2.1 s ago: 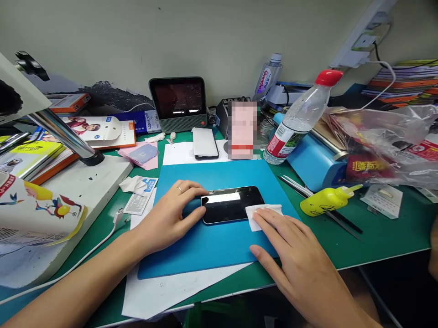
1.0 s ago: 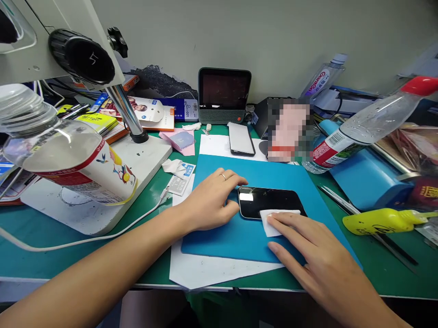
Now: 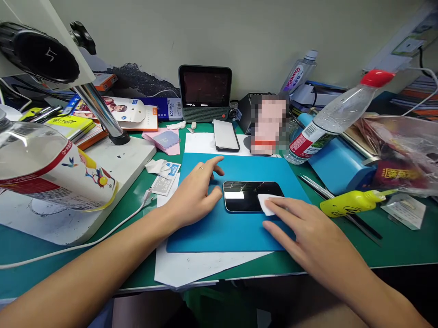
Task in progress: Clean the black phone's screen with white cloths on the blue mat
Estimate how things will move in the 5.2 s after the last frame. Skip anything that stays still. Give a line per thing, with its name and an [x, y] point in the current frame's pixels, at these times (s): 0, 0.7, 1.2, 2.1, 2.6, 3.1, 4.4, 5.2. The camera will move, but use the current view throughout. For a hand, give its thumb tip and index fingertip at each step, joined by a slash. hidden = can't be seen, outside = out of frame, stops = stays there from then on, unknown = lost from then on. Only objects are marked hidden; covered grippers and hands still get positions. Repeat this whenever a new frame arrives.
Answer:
white cleaning cloth: [269, 203] [251, 192] [246, 200] [238, 188] [269, 196] [251, 182] [280, 185] [241, 201]
left hand: [217, 187]/[226, 160] [224, 185]/[231, 172] [220, 180]/[231, 183] [221, 180]/[229, 182] [240, 209]/[247, 194] [230, 186]/[238, 179] [237, 198]/[241, 186] [228, 193]/[239, 198]
right hand: [268, 222]/[264, 201] [235, 232]/[239, 194] [224, 250]/[235, 204] [197, 230]/[219, 185] [249, 235]/[255, 196] [214, 213]/[236, 178] [244, 210]/[260, 179] [216, 242]/[224, 203]

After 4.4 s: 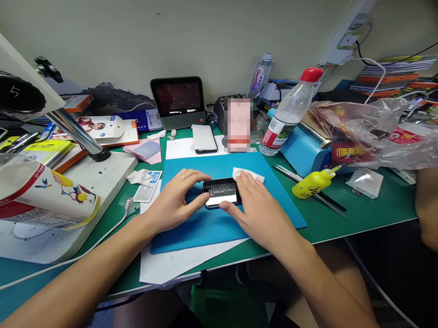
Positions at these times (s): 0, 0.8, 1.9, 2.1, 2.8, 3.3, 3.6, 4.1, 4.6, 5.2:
white cleaning cloth: [248, 176] [215, 195] [215, 189] [231, 199] [221, 180] [239, 195] [249, 176] [210, 192] [243, 199] [255, 181]
left hand: [208, 192]/[212, 181] [197, 189]/[211, 192] [199, 186]/[209, 186] [198, 187]/[209, 186] [204, 187]/[213, 183] [209, 196]/[216, 197] [215, 200]/[219, 182] [193, 191]/[213, 189] [201, 195]/[214, 196] [211, 206]/[210, 179]
right hand: [217, 203]/[234, 173] [194, 236]/[200, 200] [178, 234]/[195, 190] [213, 241]/[221, 201] [186, 218]/[205, 182] [226, 230]/[230, 196] [230, 201]/[237, 176] [184, 237]/[199, 192] [233, 234]/[231, 203] [247, 208]/[247, 182]

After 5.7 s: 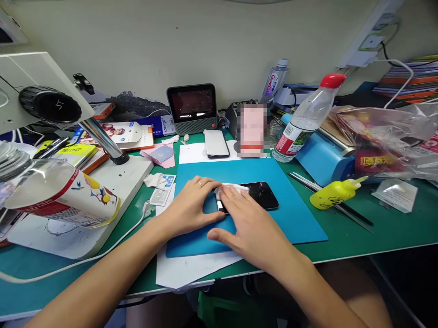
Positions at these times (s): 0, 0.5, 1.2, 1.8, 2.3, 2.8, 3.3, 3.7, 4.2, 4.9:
white cleaning cloth: [231, 190] [233, 202] [255, 181] [239, 206] [269, 193] [248, 170] [255, 171] stops
left hand: [224, 212]/[224, 187] [224, 212]/[224, 186] [224, 212]/[222, 181] [226, 218]/[226, 182] [226, 215]/[225, 182] [225, 214]/[224, 178] [224, 213]/[218, 168] [224, 211]/[220, 172] stops
right hand: [207, 233]/[219, 190] [218, 245]/[220, 205] [237, 208]/[243, 179] [231, 250]/[227, 209] [270, 215]/[266, 190] [243, 176]/[238, 177] [224, 186]/[217, 186] [223, 186]/[218, 189] [220, 188]/[218, 190] [220, 192]/[217, 192]

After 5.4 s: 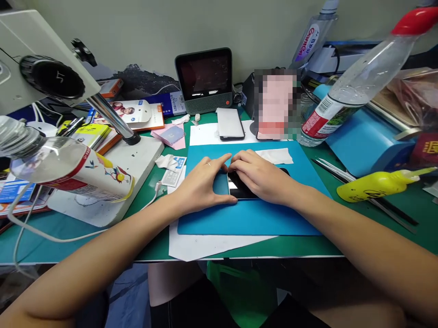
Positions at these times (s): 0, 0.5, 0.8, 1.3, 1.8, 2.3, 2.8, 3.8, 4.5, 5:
white cleaning cloth: [275, 156] [275, 156] [275, 156] [275, 156] [275, 156] [275, 156] [275, 156] [275, 156] [275, 156] [263, 157]
clear screen protector: [243, 187] [243, 187] [243, 187] [243, 187] [243, 187] [243, 187] [245, 181] [262, 166] [237, 154] [221, 158]
left hand: [235, 199]/[235, 154] [236, 199]/[236, 156] [236, 200]/[237, 155] [236, 200]/[237, 155] [237, 201]/[239, 156] [237, 201]/[237, 160] [237, 201]/[237, 161] [236, 202]/[235, 159] [227, 174]/[218, 138] [213, 167]/[209, 143]
right hand: [236, 170]/[227, 174] [235, 169]/[228, 174] [235, 168]/[229, 175] [235, 167]/[230, 174] [238, 169]/[233, 174] [236, 170]/[233, 174] [230, 190]/[232, 176] [247, 192]/[232, 152] [261, 153]/[257, 115] [261, 156]/[267, 158]

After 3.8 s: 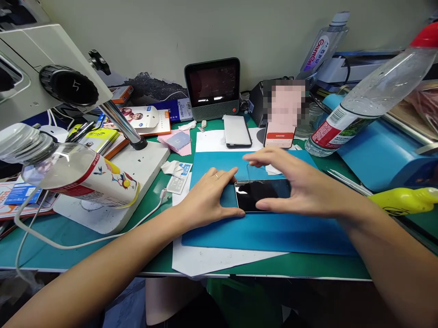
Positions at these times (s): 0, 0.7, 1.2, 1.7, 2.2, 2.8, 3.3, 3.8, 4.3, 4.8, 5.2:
white cleaning cloth: [273, 169] [273, 169] [272, 166] [268, 176] [246, 194] [245, 196] [227, 194] [233, 197] [244, 204] [253, 201] [271, 197]
clear screen protector: [274, 178] [247, 165] [229, 166] [224, 169] stops
left hand: [243, 213]/[242, 168] [234, 183]/[226, 147] [220, 175]/[215, 150] [230, 180]/[230, 170] [227, 179]/[227, 186] [229, 187]/[230, 189] [214, 178]/[232, 173] [206, 179]/[228, 172] [210, 182]/[231, 178] [241, 221]/[245, 174] [246, 214]/[247, 173]
right hand: [256, 205]/[241, 162] [272, 164]/[268, 126] [269, 165]/[275, 167] [261, 167]/[271, 176] [245, 181]/[252, 186] [254, 208]/[248, 206] [216, 241]/[222, 188] [217, 233]/[234, 185] [219, 246]/[234, 194] [231, 243]/[242, 192] [258, 236]/[263, 187]

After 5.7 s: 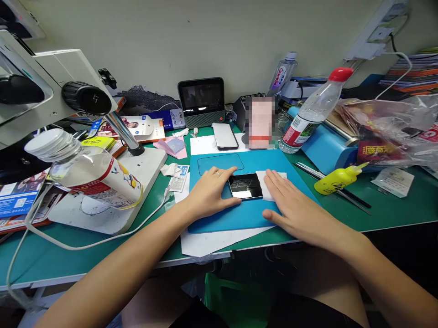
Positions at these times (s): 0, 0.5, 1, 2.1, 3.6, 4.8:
white cleaning cloth: [271, 185] [267, 179] [269, 177] [261, 179] [236, 184] [233, 191]
left hand: [239, 200]/[239, 168] [240, 199]/[239, 168] [239, 200]/[239, 168] [240, 199]/[238, 169] [222, 169]/[229, 164] [218, 166]/[224, 162]
right hand: [260, 213]/[261, 174] [258, 204]/[258, 170] [260, 197]/[260, 167] [252, 212]/[253, 172] [221, 214]/[228, 175] [215, 223]/[224, 183]

